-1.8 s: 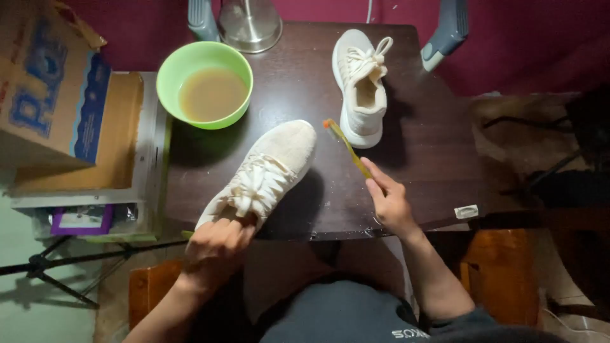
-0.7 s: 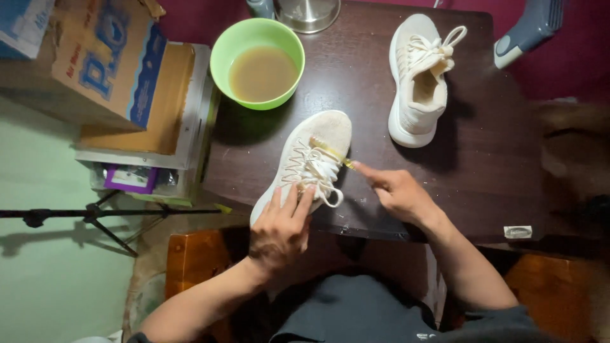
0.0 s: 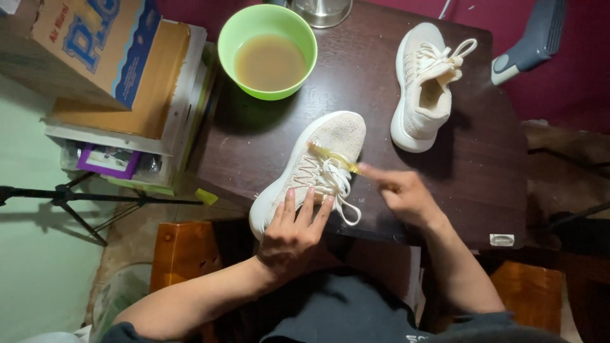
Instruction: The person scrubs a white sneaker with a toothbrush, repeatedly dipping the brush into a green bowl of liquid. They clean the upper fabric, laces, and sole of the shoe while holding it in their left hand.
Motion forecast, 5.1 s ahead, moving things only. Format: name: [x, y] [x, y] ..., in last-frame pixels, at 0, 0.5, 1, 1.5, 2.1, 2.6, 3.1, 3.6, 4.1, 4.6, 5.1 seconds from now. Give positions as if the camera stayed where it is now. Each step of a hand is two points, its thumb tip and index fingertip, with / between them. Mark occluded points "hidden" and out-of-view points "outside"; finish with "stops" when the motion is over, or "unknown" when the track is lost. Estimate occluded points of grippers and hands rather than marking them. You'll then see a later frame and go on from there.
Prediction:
white knit sneaker: [311, 171] [317, 172] [327, 171] [323, 165] [313, 175] [322, 182] [325, 184] [322, 184] [326, 185] [331, 183] [327, 173]
yellow toothbrush with orange tip: [343, 162] [350, 163] [367, 151] [392, 163] [343, 213] [376, 170] [357, 177] [367, 170] [390, 141] [383, 149] [394, 141]
left hand: [320, 212]/[329, 200] [317, 216]/[333, 200] [321, 219]/[337, 201] [310, 224]/[327, 193] [328, 251]/[337, 242] [332, 261]/[333, 248] [332, 269]/[335, 250] [332, 265]/[336, 255] [335, 266]/[345, 259] [339, 259]/[351, 255] [328, 235]/[345, 227]
right hand: [386, 191]/[359, 165] [387, 196]/[366, 169] [389, 184]/[383, 161] [408, 196]/[406, 174] [400, 264]/[357, 217] [417, 208]/[389, 172] [406, 221]/[367, 179] [407, 215]/[380, 176] [410, 178]/[400, 152] [402, 189]/[397, 162] [407, 180]/[407, 157]

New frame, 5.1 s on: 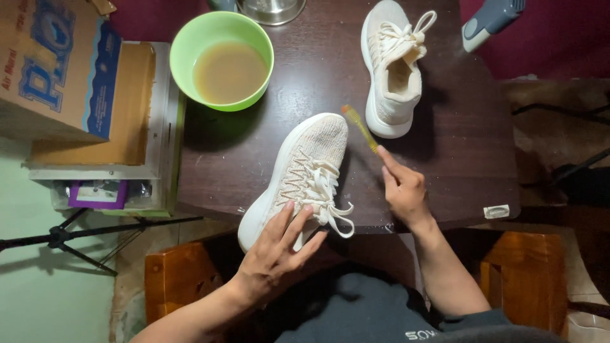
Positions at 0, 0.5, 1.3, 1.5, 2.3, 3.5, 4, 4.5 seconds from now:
white knit sneaker: [297, 181] [298, 175] [297, 182] [297, 179] [308, 178] [309, 167] stops
yellow toothbrush with orange tip: [366, 133] [349, 144] [412, 120] [374, 170] [306, 241] [335, 184] [338, 197] [367, 157]
left hand: [308, 245]/[323, 234] [292, 232]/[304, 227] [267, 229]/[262, 195] [267, 224]/[263, 190] [268, 236]/[262, 216] [282, 237]/[271, 223] [278, 233]/[257, 221] [281, 231]/[260, 218]
right hand: [386, 170]/[381, 148] [384, 176]/[365, 151] [426, 159]/[424, 139] [401, 214]/[393, 193] [354, 252]/[331, 243] [379, 217]/[362, 196] [378, 220]/[354, 202] [404, 192]/[388, 170]

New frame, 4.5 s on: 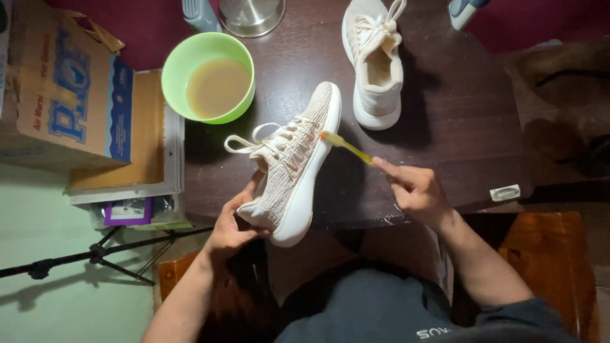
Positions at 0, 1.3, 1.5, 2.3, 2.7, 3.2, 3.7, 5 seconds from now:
white knit sneaker: [295, 165] [294, 175] [293, 176] [295, 180] [295, 181] [301, 190] stops
yellow toothbrush with orange tip: [356, 152] [351, 156] [349, 163] [388, 127] [394, 116] [341, 170] [344, 167] [365, 150]
left hand: [272, 232]/[252, 222] [268, 239]/[252, 223] [265, 243]/[247, 225] [263, 251]/[247, 237] [256, 252]/[245, 243] [253, 264]/[261, 262] [271, 255]/[269, 259] [249, 255]/[264, 259]
right hand: [397, 183]/[377, 163] [388, 185]/[367, 165] [394, 186]/[374, 171] [418, 156]/[405, 137] [419, 148]/[412, 130] [390, 196]/[357, 172] [392, 193]/[362, 172] [399, 178]/[382, 158]

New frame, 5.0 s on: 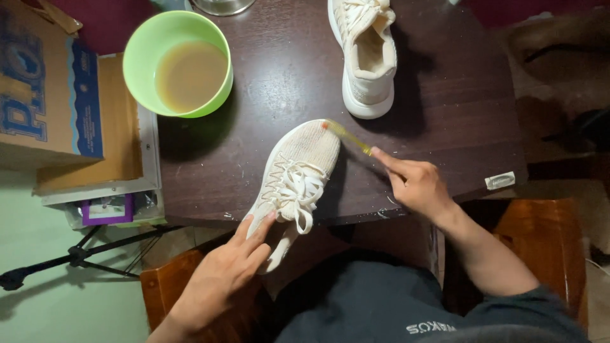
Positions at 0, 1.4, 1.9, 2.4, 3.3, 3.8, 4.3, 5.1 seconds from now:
yellow toothbrush with orange tip: [356, 142] [324, 169] [328, 154] [338, 135] [327, 158] [328, 159] [341, 131] [354, 161]
left hand: [237, 261]/[253, 266] [304, 200]/[314, 173] [305, 197]/[316, 171] stops
right hand: [392, 170]/[375, 151] [368, 195]/[331, 171] [375, 188]/[337, 156] [379, 171]/[347, 140] [369, 198]/[336, 159] [372, 191]/[339, 161] [381, 165]/[351, 137] [402, 202]/[366, 170]

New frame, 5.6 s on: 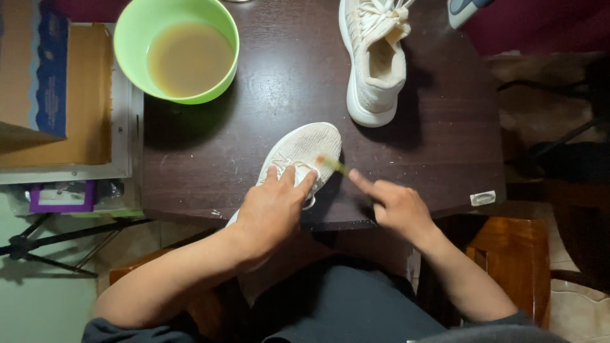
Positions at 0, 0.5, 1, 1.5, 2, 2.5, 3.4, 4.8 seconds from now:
white knit sneaker: [288, 181] [288, 191] [287, 191] [286, 196] [288, 194] [286, 194] [287, 197] [284, 192]
yellow toothbrush with orange tip: [341, 169] [410, 158] [320, 183] [393, 141] [387, 127] [351, 146] [354, 144] [222, 56]
left hand: [292, 204]/[311, 175] [262, 223]/[306, 162] [301, 203]/[311, 193] [303, 208]/[312, 199] [305, 208]/[316, 201] [303, 208]/[316, 198] [300, 207]/[314, 200] [304, 210]/[318, 188]
right hand: [380, 200]/[351, 176] [417, 187]/[415, 160] [362, 211]/[332, 188] [405, 177]/[400, 154] [402, 166]/[394, 143] [383, 181]/[363, 156] [385, 182]/[364, 153] [268, 72]/[231, 59]

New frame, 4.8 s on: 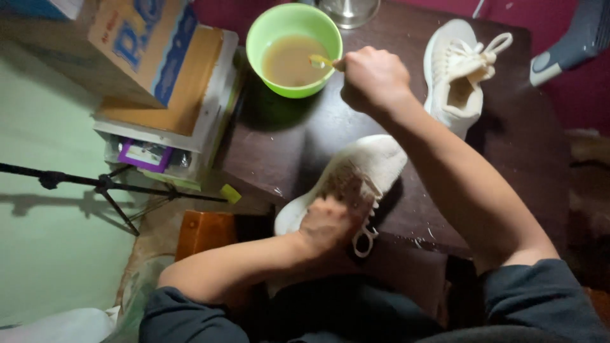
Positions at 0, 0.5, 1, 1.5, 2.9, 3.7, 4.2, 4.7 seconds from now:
white knit sneaker: [341, 191] [344, 188] [335, 194] [338, 194] [338, 193] [343, 189] [351, 185] [352, 184]
yellow toothbrush with orange tip: [328, 63] [315, 66] [321, 53] [323, 52] [326, 61] [440, 151] [401, 182] [378, 188]
left hand: [354, 212]/[374, 193] [366, 209]/[369, 194] [363, 204]/[365, 201] [364, 204]/[366, 198] [363, 202]/[367, 198] [360, 204]/[368, 196] [359, 202]/[373, 198] [368, 208]/[373, 194]
right hand: [363, 82]/[332, 68] [337, 69]/[336, 68] [356, 84]/[333, 62] [357, 84]/[332, 62] [357, 91]/[334, 72] [444, 183]/[445, 155] [427, 223]/[412, 190] [412, 236]/[393, 195]

